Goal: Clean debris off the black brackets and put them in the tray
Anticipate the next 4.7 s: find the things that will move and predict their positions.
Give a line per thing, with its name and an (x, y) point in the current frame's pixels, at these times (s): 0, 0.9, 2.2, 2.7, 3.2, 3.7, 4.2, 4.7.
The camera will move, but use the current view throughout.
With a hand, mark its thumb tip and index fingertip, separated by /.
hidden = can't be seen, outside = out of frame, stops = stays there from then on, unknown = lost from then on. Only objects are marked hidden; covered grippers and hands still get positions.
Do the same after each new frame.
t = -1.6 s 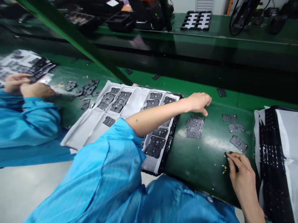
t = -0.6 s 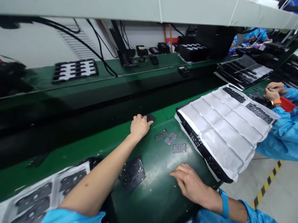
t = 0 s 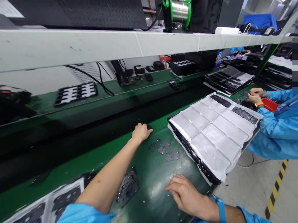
black bracket: (149, 128) (157, 170) (158, 193) (158, 194) (155, 194) (153, 197) (158, 194) (159, 193)
left hand: (151, 129)/(146, 127) (158, 166)/(159, 167) (157, 200)/(159, 200) (157, 202)/(158, 203) (152, 202)/(155, 203) (142, 203)/(150, 212) (151, 201)/(154, 207) (152, 197)/(157, 203)
right hand: (172, 190)/(164, 193) (176, 176)/(171, 166) (160, 189)/(157, 194) (160, 189)/(156, 197) (164, 187)/(152, 193) (160, 193)/(160, 203) (162, 191)/(168, 204) (163, 192)/(167, 202)

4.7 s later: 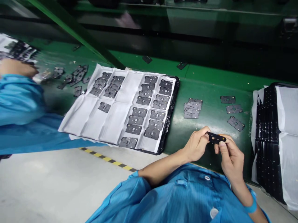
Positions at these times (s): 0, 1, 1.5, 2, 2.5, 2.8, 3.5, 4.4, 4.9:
left hand: (208, 135)/(208, 141) (211, 139)/(210, 142) (207, 148)/(213, 146) (212, 149)/(213, 144) (216, 140)/(212, 148) (214, 140)/(208, 150) (215, 141)/(207, 149) (211, 135)/(205, 145) (209, 133)/(204, 144)
right hand: (221, 141)/(216, 149) (224, 139)/(218, 138) (226, 139)/(222, 134) (226, 138)/(222, 132) (226, 137)/(221, 136) (225, 137)/(220, 136) (225, 135)/(220, 138) (221, 137)/(217, 137) (220, 139)/(216, 138)

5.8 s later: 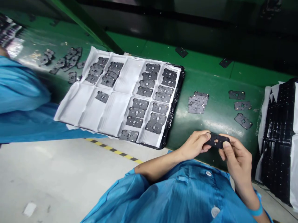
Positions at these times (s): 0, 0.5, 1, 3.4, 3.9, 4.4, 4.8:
black bracket: (217, 141) (219, 142) (218, 143) outside outside hidden hidden
right hand: (224, 142)/(218, 137) (226, 138)/(219, 138) (226, 137)/(220, 143) outside outside unknown

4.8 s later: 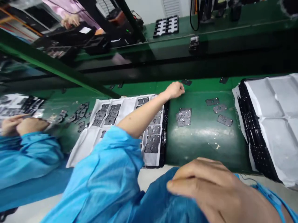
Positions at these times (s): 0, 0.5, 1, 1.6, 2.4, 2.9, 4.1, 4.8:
black bracket: (186, 82) (190, 83) (187, 87) (211, 142) (213, 139) (214, 138) (208, 137) (205, 138)
left hand: (184, 93)/(185, 93) (191, 81)/(189, 81) (187, 83)/(187, 88) (207, 142)/(213, 142) (214, 143)/(211, 149) (212, 143)/(211, 149) (205, 141)/(206, 144) (202, 137)/(206, 143)
right hand: (189, 191)/(164, 192) (176, 204)/(166, 196) (228, 170)/(218, 158) (220, 142)/(219, 129) (221, 138)/(217, 137) (219, 137)/(215, 139) (221, 139)/(215, 137) (213, 142)/(212, 150)

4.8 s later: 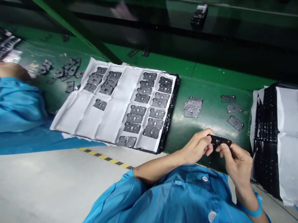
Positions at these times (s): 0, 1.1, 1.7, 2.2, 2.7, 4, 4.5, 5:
black bracket: (219, 141) (218, 140) (217, 140) (218, 140) (218, 139) (222, 135) stops
left hand: (212, 137)/(214, 144) (210, 137)/(212, 142) (211, 133)/(212, 140) (211, 134)/(213, 140) (212, 138)/(213, 141) (219, 130)/(219, 132) stops
right hand: (221, 145)/(218, 152) (219, 145)/(215, 154) (218, 146)/(214, 154) (218, 144)/(214, 152) (219, 143)/(214, 151) (223, 140)/(217, 147) stops

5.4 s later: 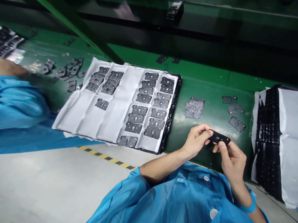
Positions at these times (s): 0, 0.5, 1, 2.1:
black bracket: (219, 138) (220, 142) (219, 141) (220, 146)
left hand: (215, 131)/(214, 135) (219, 138)/(216, 139) (218, 138)/(216, 139) (219, 143)/(217, 143)
right hand: (219, 143)/(216, 143) (226, 142)/(222, 138) (227, 139)/(221, 138) (226, 145)/(222, 141)

